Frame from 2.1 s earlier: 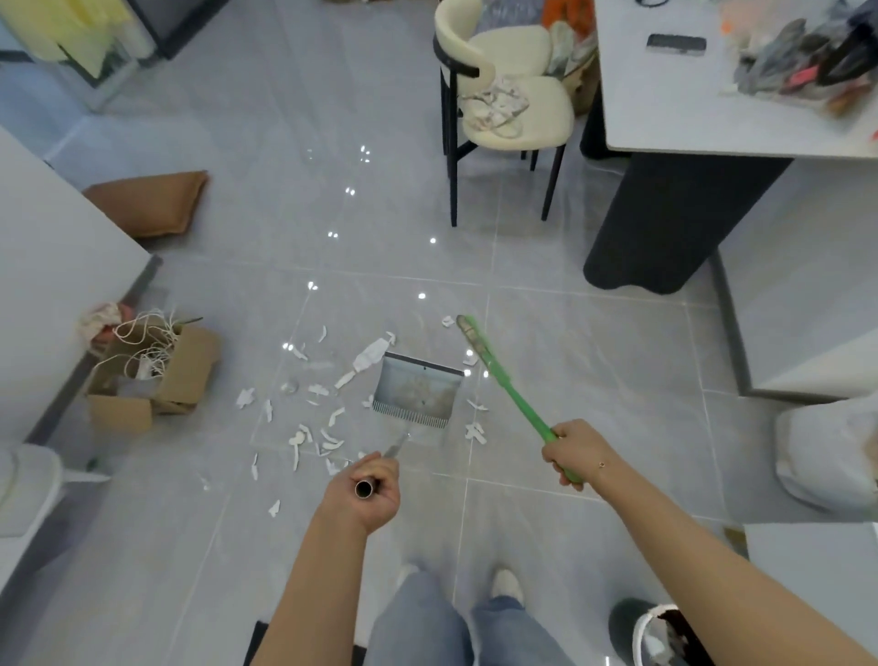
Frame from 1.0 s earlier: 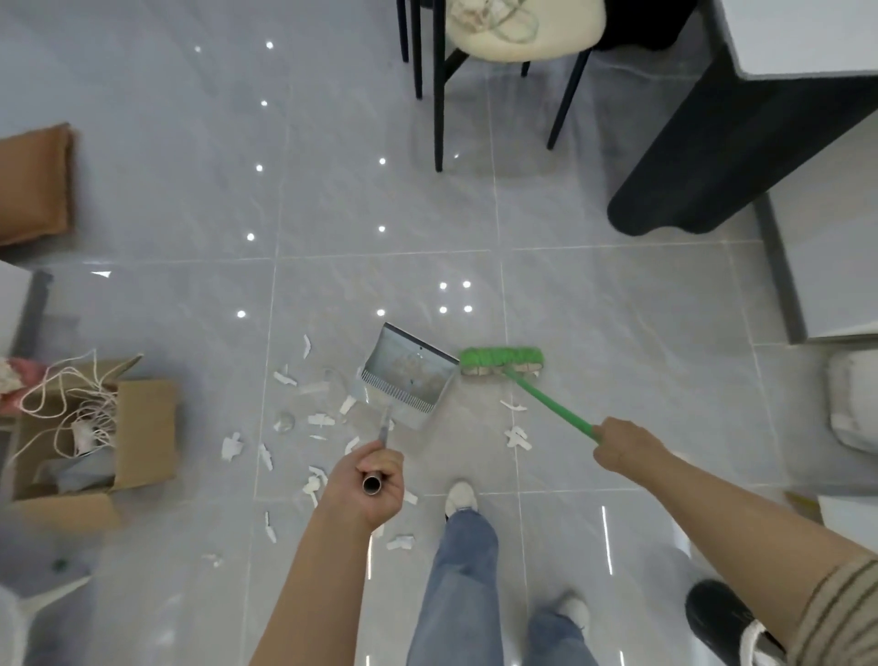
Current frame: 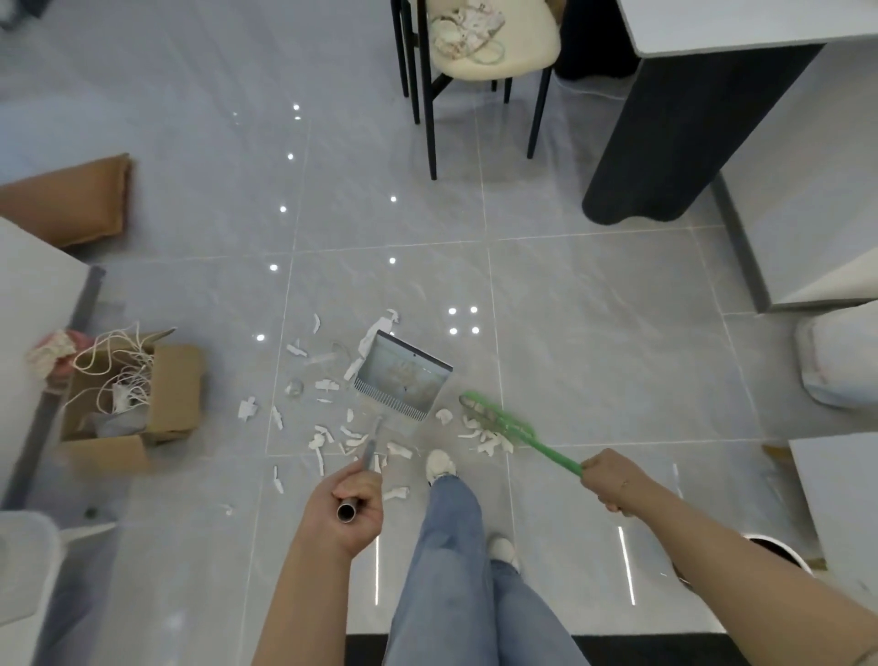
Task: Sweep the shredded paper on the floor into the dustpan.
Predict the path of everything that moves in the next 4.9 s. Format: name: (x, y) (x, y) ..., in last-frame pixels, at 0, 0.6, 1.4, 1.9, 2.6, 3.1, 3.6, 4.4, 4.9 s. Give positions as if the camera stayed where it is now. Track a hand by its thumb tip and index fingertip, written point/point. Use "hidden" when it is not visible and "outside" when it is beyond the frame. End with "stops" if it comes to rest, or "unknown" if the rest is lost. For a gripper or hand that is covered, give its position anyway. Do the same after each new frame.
green broom: (514, 430) (364, 571) (416, 541) (378, 518) (422, 403) (465, 454) (531, 456) (455, 489) (394, 571)
long-handled grey dustpan: (401, 379) (250, 520) (211, 576) (232, 584) (364, 539) (394, 516) (388, 517) (373, 536) (351, 564)
small bunch of shredded white paper: (487, 439) (487, 439) (487, 439) (487, 439) (487, 439) (487, 439) (487, 439) (395, 529) (358, 565)
left hand: (372, 464)/(366, 461) (222, 624)/(220, 612) outside outside (310, 591)/(325, 583) (342, 563)/(345, 566) (302, 600)/(306, 600) (291, 612)/(294, 609) (277, 640)/(282, 647)
right hand: (599, 480)/(587, 483) (451, 623)/(444, 626) (503, 573)/(501, 574) (455, 555)/(452, 558) (498, 448)/(487, 438) (553, 506)/(544, 490) (577, 518)/(574, 519) (540, 557)/(530, 547) (454, 628)/(457, 622)

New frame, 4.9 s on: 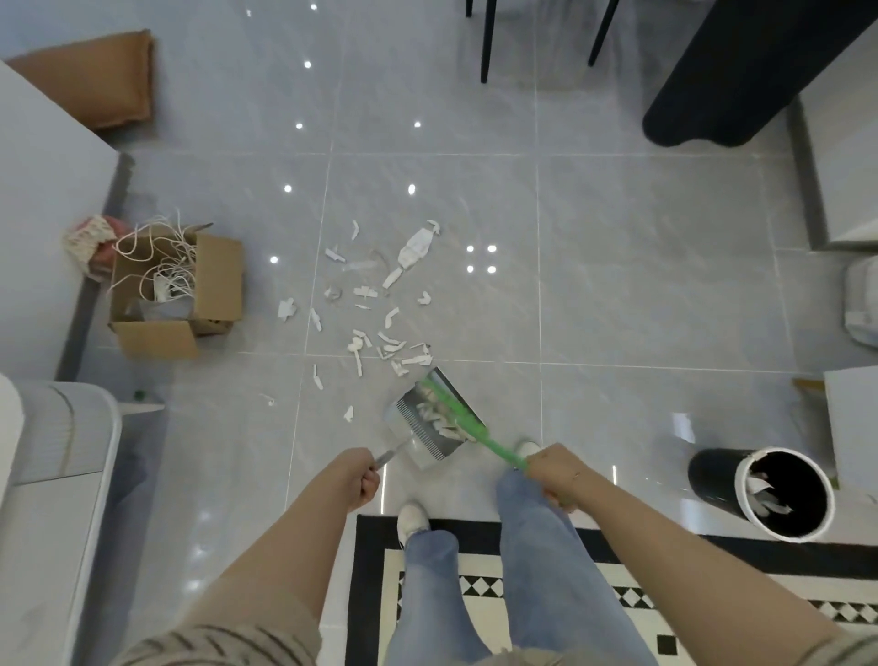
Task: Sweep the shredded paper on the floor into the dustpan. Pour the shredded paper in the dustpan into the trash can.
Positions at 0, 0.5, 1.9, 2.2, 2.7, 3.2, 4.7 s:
green broom: (473, 428) (515, 388) (583, 577) outside outside outside outside
long-handled grey dustpan: (435, 417) (429, 421) (457, 523) (571, 602) outside outside outside
small bunch of shredded white paper: (442, 419) (439, 440) (463, 457) (520, 470) (670, 560) (760, 552) outside
left hand: (368, 474)/(377, 476) (365, 477)/(373, 477) (387, 609)/(396, 618) outside outside outside outside
right hand: (535, 474)/(532, 474) (552, 452)/(548, 458) (607, 665)/(588, 661) outside outside outside outside

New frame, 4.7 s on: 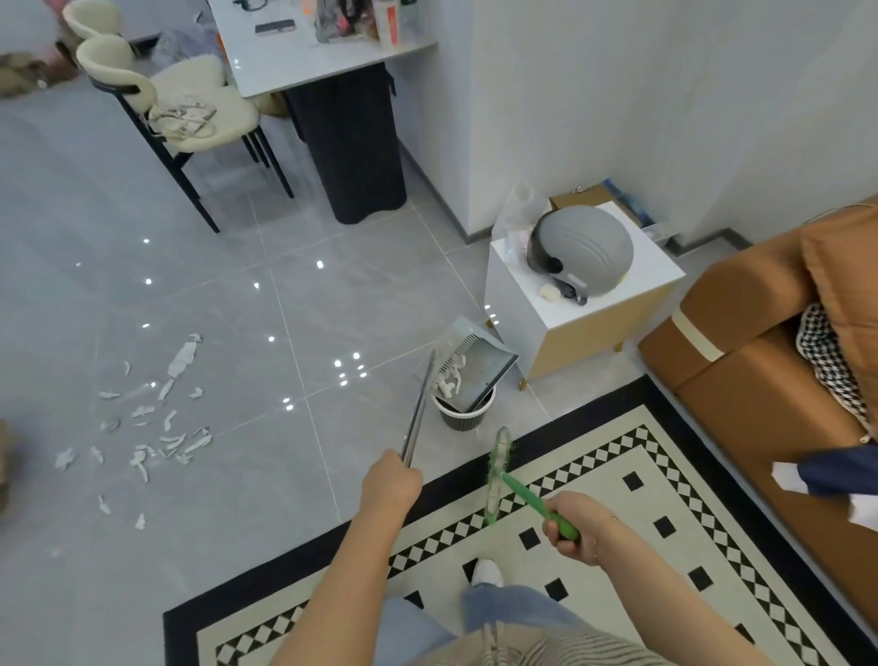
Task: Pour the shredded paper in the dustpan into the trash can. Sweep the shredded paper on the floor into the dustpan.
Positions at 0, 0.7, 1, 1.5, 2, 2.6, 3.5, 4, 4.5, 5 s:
green broom: (510, 482) (508, 466) (505, 478) (508, 473) (504, 472) (506, 470) (453, 492) (304, 475) (125, 478) (2, 471)
long-handled grey dustpan: (469, 367) (466, 367) (468, 364) (460, 354) (465, 356) (465, 345) (363, 353) (189, 423) outside outside
small bunch of shredded white paper: (450, 376) (450, 399) (461, 408) (462, 407) (461, 399) stops
left hand: (403, 471)/(401, 466) (414, 484)/(405, 502) (412, 484)/(404, 499) (412, 483)/(406, 500) (402, 487)/(394, 501) (406, 485)/(402, 507) (315, 500)/(292, 528) (165, 539)/(138, 555) outside outside
right hand: (554, 514)/(542, 514) (549, 506)/(539, 509) (549, 520)/(537, 518) (552, 515)/(541, 516) (549, 512)/(536, 515) (547, 511)/(537, 515) (493, 516)/(479, 520) (342, 505)/(339, 509) (168, 517)/(172, 522) (52, 489)/(47, 494)

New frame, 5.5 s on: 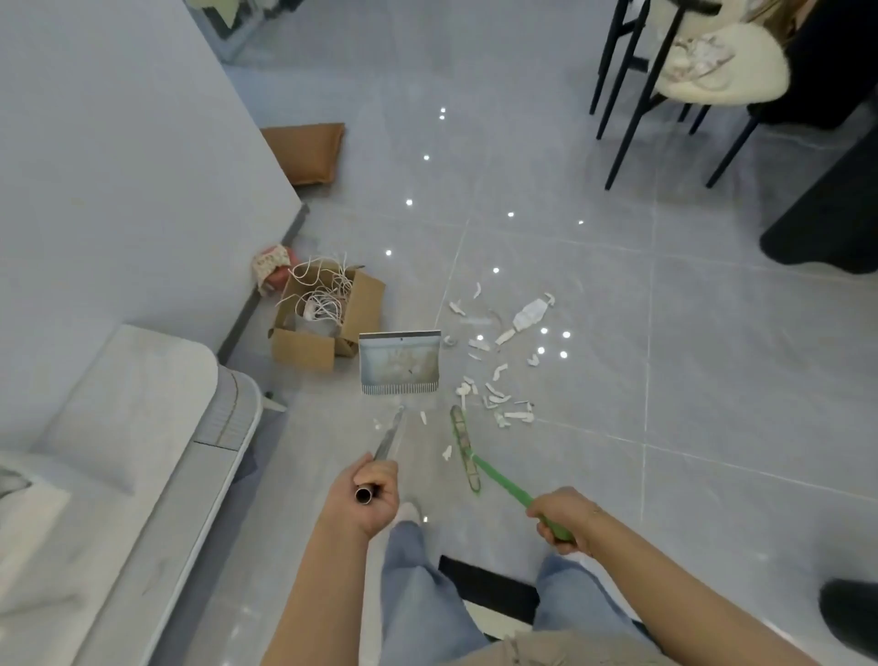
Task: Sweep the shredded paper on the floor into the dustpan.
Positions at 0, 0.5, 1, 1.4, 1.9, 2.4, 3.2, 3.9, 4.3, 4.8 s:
green broom: (481, 466) (334, 419) (400, 409) (450, 400) (398, 412) (525, 380) (551, 248) (579, 308) (548, 317) (582, 323)
long-handled grey dustpan: (399, 365) (298, 325) (312, 325) (349, 316) (356, 318) (395, 319) (466, 269) (488, 273) (467, 290) (484, 334)
large bunch of shredded white paper: (497, 371) (497, 371) (497, 371) (449, 341) (450, 338) (505, 338) (571, 333) stops
left hand: (380, 456)/(374, 461) (264, 405)/(246, 410) (281, 389)/(268, 388) (305, 380)/(294, 379) (316, 380)/(302, 380) (350, 379)/(342, 378) (436, 330)/(432, 325) (454, 329)/(450, 325) (439, 350)/(433, 350) (444, 390)/(442, 387)
right hand: (534, 516)/(537, 517) (365, 448)/(358, 452) (462, 448)/(461, 450) (497, 451)/(489, 452) (454, 458)/(454, 455) (578, 424)/(573, 425) (588, 278)/(582, 283) (646, 327)/(641, 332) (590, 355)/(591, 355) (662, 356)/(649, 358)

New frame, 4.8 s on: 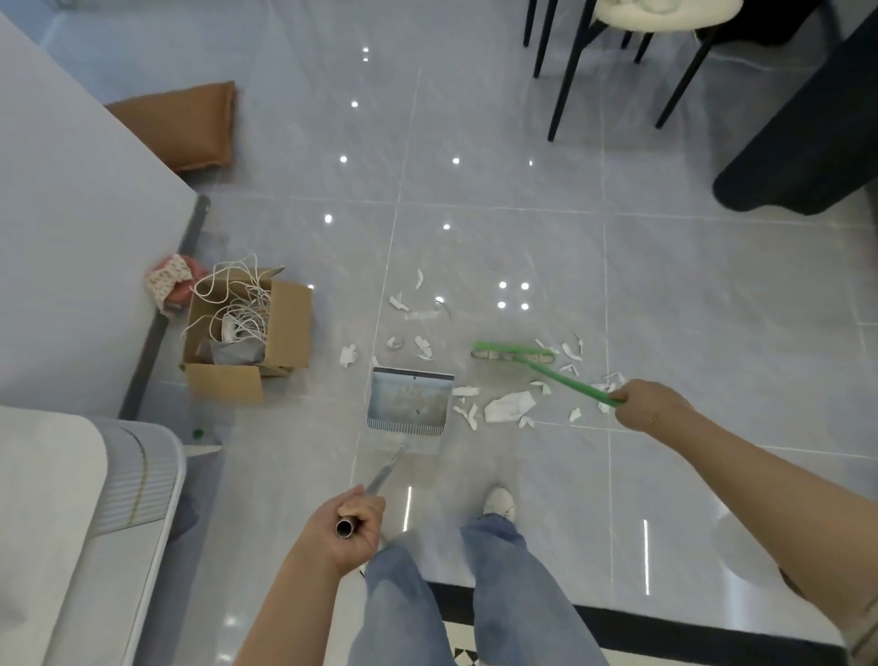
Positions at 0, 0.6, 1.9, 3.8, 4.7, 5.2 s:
green broom: (530, 363) (595, 349) (518, 392) (413, 550) (405, 483) (456, 487)
long-handled grey dustpan: (409, 406) (444, 437) (426, 441) (338, 510) (328, 508) (325, 512)
large bunch of shredded white paper: (524, 395) (524, 395) (524, 395) (386, 495) (358, 504) (361, 509)
left hand: (365, 491)/(358, 498) (375, 488)/(378, 482) (344, 479)/(358, 475) (268, 517)/(278, 519) (274, 519)/(275, 518) (272, 521)/(266, 515)
right hand: (625, 407)/(610, 401) (633, 410)/(626, 413) (607, 445)/(588, 439) (410, 632)/(404, 639) (454, 547)/(457, 553) (500, 578)/(498, 582)

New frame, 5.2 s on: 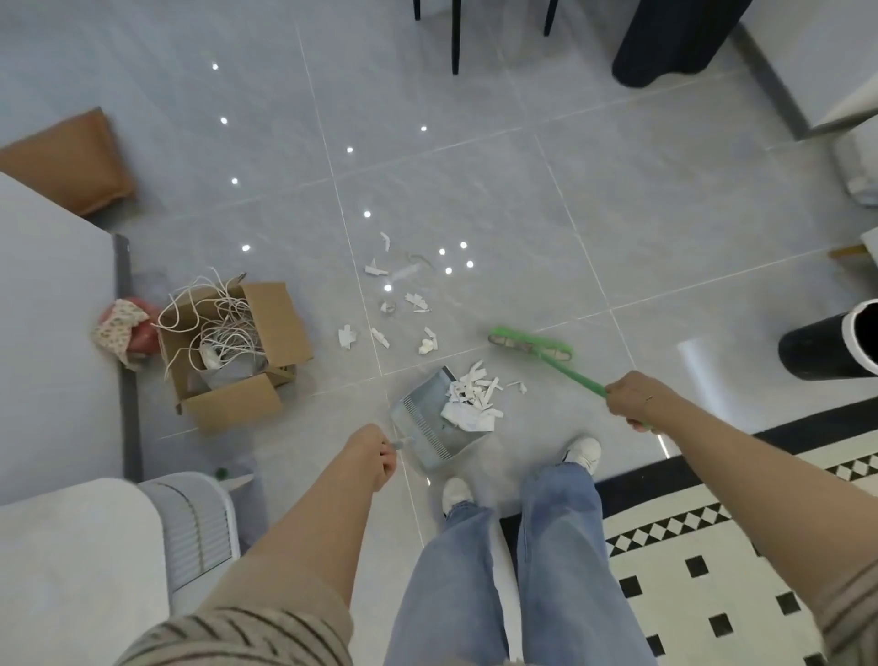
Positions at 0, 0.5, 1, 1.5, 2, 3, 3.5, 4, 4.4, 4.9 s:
green broom: (542, 354) (494, 417) (517, 385) (477, 408) (529, 340) (512, 397) (510, 384) (550, 373) (627, 353) (756, 405)
long-handled grey dustpan: (439, 417) (441, 422) (439, 421) (436, 420) (437, 416) (436, 421) (436, 427) (449, 429) (493, 364) (610, 279)
large bunch of shredded white paper: (472, 400) (456, 422) (443, 421) (443, 427) (441, 422) (442, 428) (441, 432) (454, 438) (498, 364) (603, 283)
left hand: (388, 450)/(387, 439) (386, 453)/(395, 443) (387, 454)/(383, 441) (390, 445)/(390, 438) (384, 445)/(388, 447) (388, 451)/(384, 440) (387, 454)/(402, 456) (419, 507)/(419, 502) (448, 461)/(453, 461) (531, 442)/(543, 447)
right hand: (620, 404)/(616, 413) (579, 466)/(567, 469) (560, 446)/(557, 441) (592, 436)/(579, 429) (576, 387)/(574, 396) (559, 467)/(554, 470) (604, 432)/(591, 426) (593, 468)/(588, 464) (657, 450)/(654, 443) (763, 509)/(783, 517)

